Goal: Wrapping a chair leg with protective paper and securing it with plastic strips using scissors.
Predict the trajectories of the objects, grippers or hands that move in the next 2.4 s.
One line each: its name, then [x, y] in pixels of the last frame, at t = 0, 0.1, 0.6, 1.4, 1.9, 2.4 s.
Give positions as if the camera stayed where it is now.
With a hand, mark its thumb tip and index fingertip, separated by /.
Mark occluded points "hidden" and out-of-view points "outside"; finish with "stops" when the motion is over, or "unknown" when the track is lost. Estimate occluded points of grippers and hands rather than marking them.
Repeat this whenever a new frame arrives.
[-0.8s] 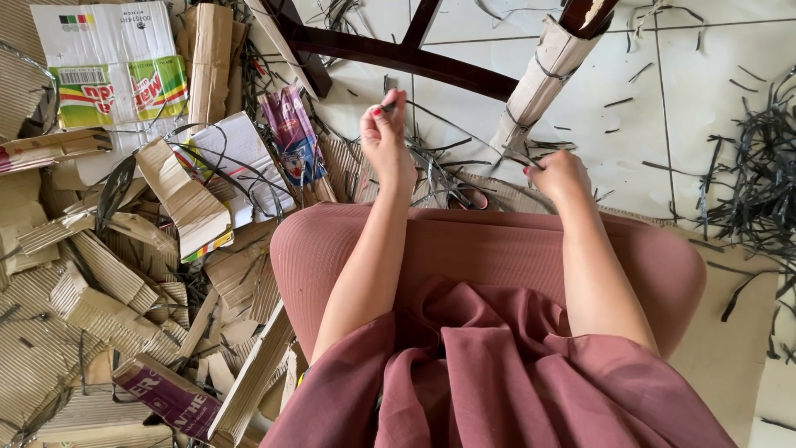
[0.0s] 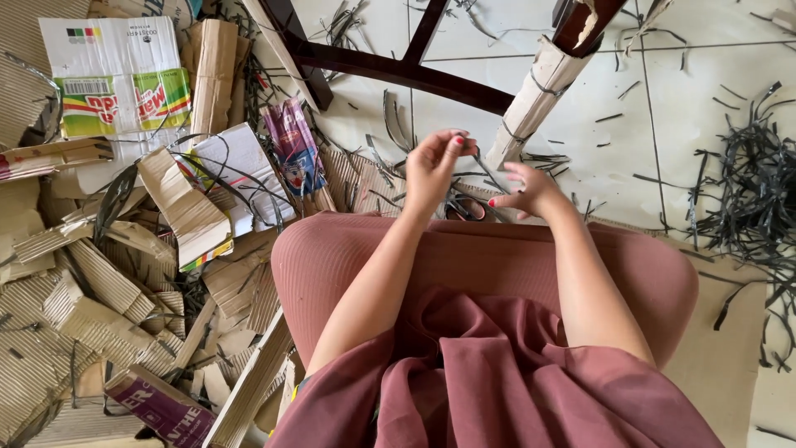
thin black plastic strip: [483, 167] [485, 170] [500, 166] [498, 173] [493, 155] [480, 157]
left hand: [461, 139]/[464, 133] [476, 149]/[478, 141] [497, 162]/[499, 159] [492, 167]/[494, 168] [455, 135]/[461, 138] [441, 134]/[446, 136]
right hand: [488, 202]/[509, 168] [497, 199]/[504, 154] [501, 162]/[505, 160] [501, 164]/[503, 167] [532, 150]/[536, 148] [500, 170]/[498, 171]

